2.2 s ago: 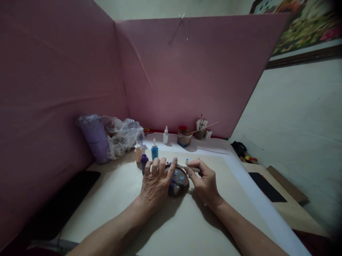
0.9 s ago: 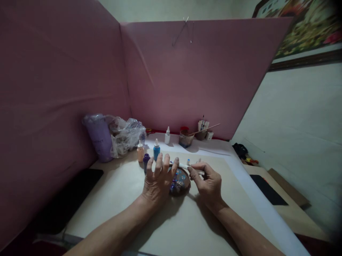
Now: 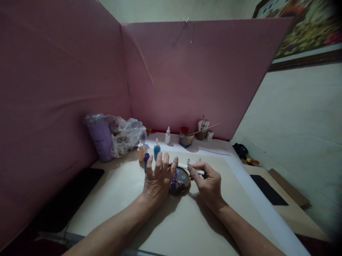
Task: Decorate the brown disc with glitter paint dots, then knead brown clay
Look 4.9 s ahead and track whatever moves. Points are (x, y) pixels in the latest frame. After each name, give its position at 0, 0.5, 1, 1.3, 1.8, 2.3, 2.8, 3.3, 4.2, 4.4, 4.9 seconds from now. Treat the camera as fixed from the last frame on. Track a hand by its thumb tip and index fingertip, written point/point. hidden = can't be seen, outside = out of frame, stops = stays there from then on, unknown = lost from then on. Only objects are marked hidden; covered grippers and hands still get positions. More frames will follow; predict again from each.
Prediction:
white paintbrush with purple tip: (186, 167) (192, 163) (194, 161) stops
left hand: (170, 171)/(177, 159) (164, 171)/(171, 156) (167, 172)/(175, 166) (178, 178)/(181, 174) (181, 182)/(182, 176) (177, 180)/(182, 175) (177, 180)/(181, 174) (180, 183)/(182, 176) (183, 183)/(182, 176) (185, 184)/(183, 178) (178, 175)/(181, 170)
right hand: (189, 168)/(191, 170) (194, 162)/(195, 164) (196, 158)/(198, 162) stops

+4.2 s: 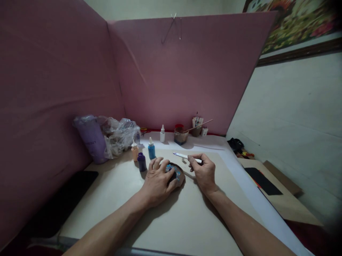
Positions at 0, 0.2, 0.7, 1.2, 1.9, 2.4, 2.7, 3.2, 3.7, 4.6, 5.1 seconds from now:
left hand: (177, 179)/(176, 172) (178, 180)/(177, 175) (171, 172)/(175, 167) (176, 180)/(177, 176) (177, 180)/(177, 176) (162, 171)/(171, 164) (164, 172)/(170, 162) (166, 168)/(170, 163) (170, 166)/(170, 165) (170, 171)/(167, 171) (171, 172)/(170, 169)

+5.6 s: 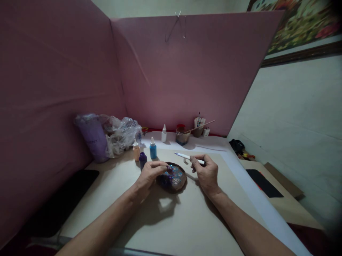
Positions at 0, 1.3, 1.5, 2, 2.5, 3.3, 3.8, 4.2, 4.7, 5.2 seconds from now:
left hand: (170, 168)/(171, 169) (169, 174)/(168, 170) (165, 173)/(167, 170) (163, 166)/(169, 165) (172, 179)/(178, 176) (173, 176)/(179, 175) (170, 170)/(169, 166) (164, 171)/(169, 166) (162, 171)/(169, 165) (158, 170)/(167, 163)
right hand: (191, 156)/(193, 160) (191, 156)/(193, 159) (191, 156)/(193, 159) (191, 156)/(193, 160) (191, 156)/(193, 160) (191, 156)/(193, 159) (192, 156)/(193, 159) (189, 160)/(191, 161) (188, 163)/(189, 165) (188, 164)/(188, 165)

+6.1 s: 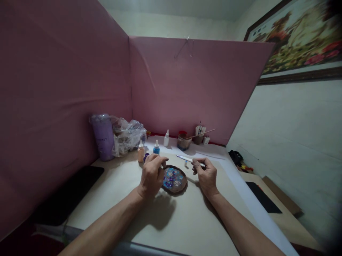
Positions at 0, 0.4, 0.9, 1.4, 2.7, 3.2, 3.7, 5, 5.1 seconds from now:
white paintbrush with purple tip: (191, 161) (191, 160) (191, 162) (189, 167) (188, 165) (185, 162) (186, 162) (185, 162) (184, 164)
left hand: (160, 168)/(169, 162) (161, 169)/(169, 163) (161, 169)/(170, 163) (166, 169)/(172, 163) (168, 168)/(172, 155) (166, 167)/(169, 152) (166, 167)/(169, 152) (167, 169)/(176, 156) (168, 170)/(177, 158)
right hand: (194, 159)/(195, 162) (194, 159)/(195, 162) (194, 160)/(194, 164) (195, 158)/(195, 166) (192, 163)/(191, 165) (188, 166)/(187, 162) (191, 168)/(186, 164) (190, 169)/(184, 163) (188, 170)/(183, 164)

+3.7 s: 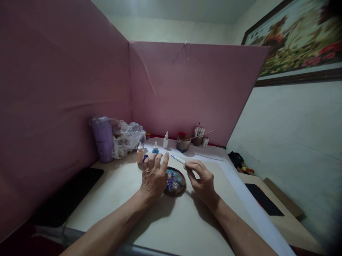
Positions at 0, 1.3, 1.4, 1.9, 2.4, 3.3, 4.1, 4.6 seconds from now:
left hand: (165, 168)/(168, 154) (166, 171)/(175, 158) (167, 171)/(176, 159) (168, 169)/(174, 158) (168, 170)/(175, 158) (166, 176)/(172, 162) (172, 180)/(178, 175) (173, 181)/(177, 178)
right hand: (189, 170)/(185, 165) (188, 170)/(183, 164) (187, 171)/(182, 165) (189, 168)/(187, 165) (188, 168)/(186, 166) (195, 166)/(188, 162) stops

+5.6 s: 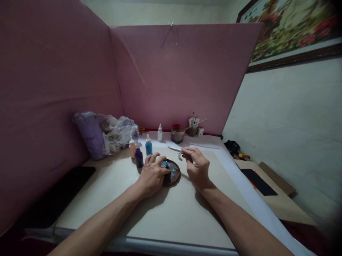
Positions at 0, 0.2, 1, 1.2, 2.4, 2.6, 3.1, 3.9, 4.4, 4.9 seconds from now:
left hand: (164, 172)/(173, 174) (162, 169)/(172, 168) (163, 168)/(171, 168) (156, 166)/(164, 154) (154, 163)/(162, 153) (158, 167)/(169, 163) (165, 171)/(173, 173) (163, 171)/(172, 170) (163, 169)/(171, 168) (166, 172)/(172, 171)

